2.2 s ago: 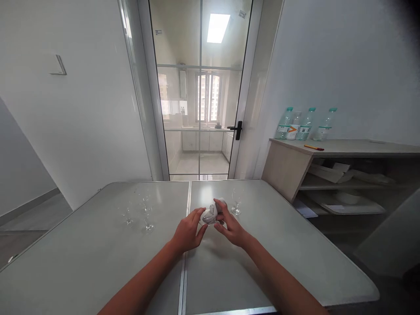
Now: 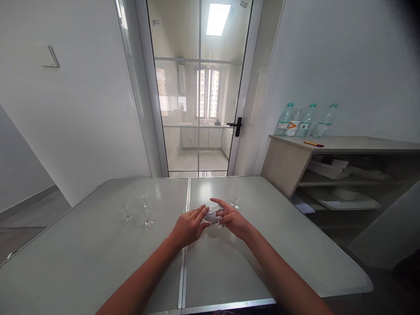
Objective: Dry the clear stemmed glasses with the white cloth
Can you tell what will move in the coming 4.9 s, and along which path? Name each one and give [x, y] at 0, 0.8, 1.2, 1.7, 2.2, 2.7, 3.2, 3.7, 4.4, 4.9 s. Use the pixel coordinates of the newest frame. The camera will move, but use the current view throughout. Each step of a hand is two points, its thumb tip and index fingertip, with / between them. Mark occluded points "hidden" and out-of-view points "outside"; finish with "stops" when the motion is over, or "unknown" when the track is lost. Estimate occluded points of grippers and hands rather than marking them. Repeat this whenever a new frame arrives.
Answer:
white cloth: [213, 214] [214, 208] [218, 218] [214, 215] [215, 212] [226, 201] [211, 205] [216, 202] [209, 208] [208, 207]
clear stemmed glass: [207, 216] [200, 211] [204, 211] [204, 214] [206, 214] [203, 213] [204, 223] [202, 220] [197, 222] [198, 221]
left hand: [208, 224]/[210, 210] [204, 216]/[201, 202] [205, 219]/[206, 204] [205, 221]/[207, 207] [205, 220]/[209, 209] [203, 209]/[204, 204] [203, 213]/[207, 212] [196, 205]/[205, 211] [195, 204]/[193, 207] [203, 214]/[205, 209]
right hand: [222, 224]/[211, 201] [221, 207]/[223, 197] [224, 200]/[226, 206] [212, 230]/[209, 202] [221, 205]/[213, 195] [235, 197]/[228, 191] [210, 227]/[196, 219] [209, 218]/[203, 205] [217, 206]/[206, 203] [209, 222]/[200, 212]

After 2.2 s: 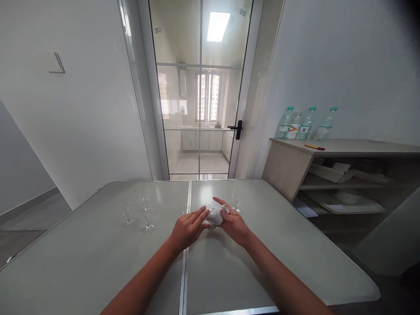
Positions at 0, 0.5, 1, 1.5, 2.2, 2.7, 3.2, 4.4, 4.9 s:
white cloth: [217, 215] [227, 204] [212, 208] [217, 205] [210, 212] [210, 210] [215, 223] stops
clear stemmed glass: [207, 217] [204, 217] [206, 227] [203, 223] [198, 226] [199, 224] [208, 223] [204, 223] [208, 217]
left hand: [206, 224]/[210, 212] [204, 212]/[205, 207] [204, 216]/[208, 215] [197, 208]/[207, 214] [196, 207]/[194, 210] [204, 217]/[206, 212] [209, 231]/[211, 213] [208, 226]/[207, 214] [208, 222]/[206, 209]
right hand: [223, 208]/[214, 198] [237, 200]/[229, 194] [211, 231]/[198, 222] [211, 221]/[205, 208] [218, 209]/[208, 206] [210, 226]/[201, 216] [218, 209]/[212, 214] [210, 225]/[204, 217] [222, 204]/[210, 208]

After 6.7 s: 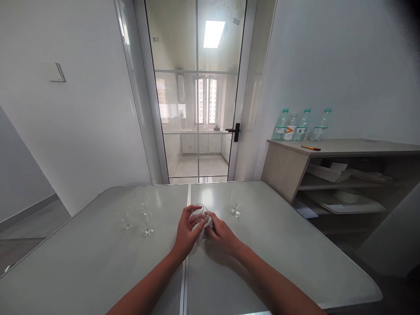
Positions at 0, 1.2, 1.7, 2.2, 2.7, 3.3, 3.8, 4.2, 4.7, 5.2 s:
white cloth: [205, 225] [214, 216] [216, 226] [215, 224] [214, 232] [235, 249] [235, 244] [235, 245] [250, 233] [250, 234]
clear stemmed glass: [199, 219] [195, 218] [201, 228] [203, 228] [199, 221] [219, 219] [220, 209] [221, 206] [224, 202] [225, 200]
left hand: [204, 221]/[198, 209] [200, 224]/[192, 207] [207, 236]/[205, 217] [208, 235]/[205, 216] [202, 223]/[196, 207] [209, 226]/[204, 210] [202, 218]/[199, 214] [200, 217]/[198, 213] [202, 223]/[201, 221] [164, 205]/[163, 196]
right hand: [207, 227]/[203, 217] [220, 209]/[216, 200] [214, 215]/[212, 210] [212, 221]/[211, 218] [208, 232]/[204, 225] [217, 225]/[219, 231] [220, 220]/[218, 217] [222, 221]/[221, 214] [227, 222]/[226, 215] [227, 223]/[225, 214]

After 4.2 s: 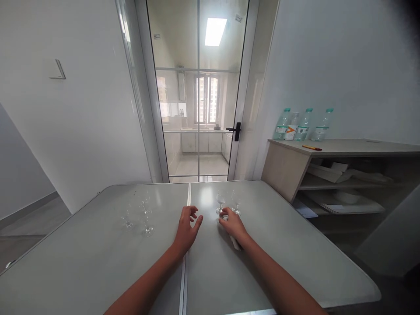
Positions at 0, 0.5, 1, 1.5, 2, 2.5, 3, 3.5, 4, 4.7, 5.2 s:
white cloth: [235, 243] [250, 232] [250, 233] [247, 231] [238, 231] [227, 232] [214, 232] [213, 233] [220, 238] [219, 232] [217, 215]
clear stemmed glass: [147, 218] [147, 218] [147, 219] [162, 210] [201, 225] [210, 220] [200, 212] [197, 210] [196, 209] [196, 207] [201, 213]
left hand: [200, 215]/[198, 212] [202, 222]/[201, 219] [164, 204]/[163, 195] [164, 212]/[176, 202] [211, 241]/[215, 245] [214, 231]/[212, 216] [200, 221]/[196, 203] [197, 217]/[193, 204] [197, 216]/[192, 205] [196, 215]/[191, 203] [202, 223]/[200, 207]
right hand: [222, 220]/[221, 212] [227, 221]/[226, 214] [227, 221]/[225, 213] [225, 222]/[224, 225] [205, 233]/[204, 236] [203, 232]/[204, 239] [215, 227]/[207, 227] [213, 221]/[219, 225] [220, 230]/[216, 222] [217, 216]/[216, 218] [221, 209]/[220, 213]

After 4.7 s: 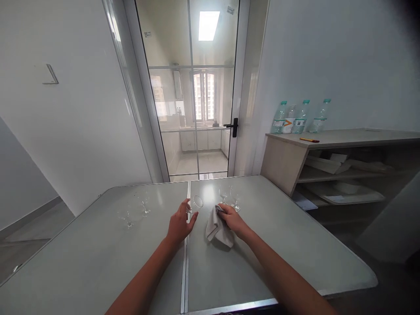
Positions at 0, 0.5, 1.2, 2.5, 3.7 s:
white cloth: [219, 228] [216, 212] [215, 228] stops
clear stemmed glass: [195, 205] [201, 211] [207, 218] stops
left hand: [196, 212]/[191, 201] [202, 220]/[199, 204] [203, 225]/[206, 210] [209, 231]/[208, 217] [210, 230]/[208, 216]
right hand: [216, 213]/[215, 215] [220, 206]/[220, 210] [219, 205]/[208, 203] [213, 208]/[208, 204] [214, 209]/[209, 207]

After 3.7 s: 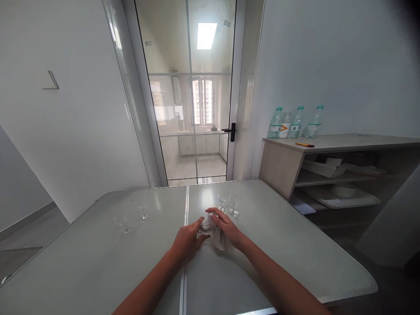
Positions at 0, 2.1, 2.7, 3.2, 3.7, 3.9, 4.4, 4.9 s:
white cloth: [215, 233] [205, 222] [203, 216] [205, 227] [201, 218] [204, 225] [207, 247] [208, 234]
clear stemmed glass: [206, 225] [205, 233] [201, 229] [201, 227] [201, 225] [203, 223] [201, 231] [197, 223]
left hand: [209, 236]/[206, 221] [208, 240]/[207, 237] [208, 228]/[208, 228] unknown
right hand: [213, 214]/[207, 212] [212, 226]/[210, 230] [207, 237]/[204, 238] [215, 213]/[206, 213] [205, 224]/[199, 218] [203, 228]/[199, 227] [202, 242]/[200, 240] [204, 230]/[203, 236]

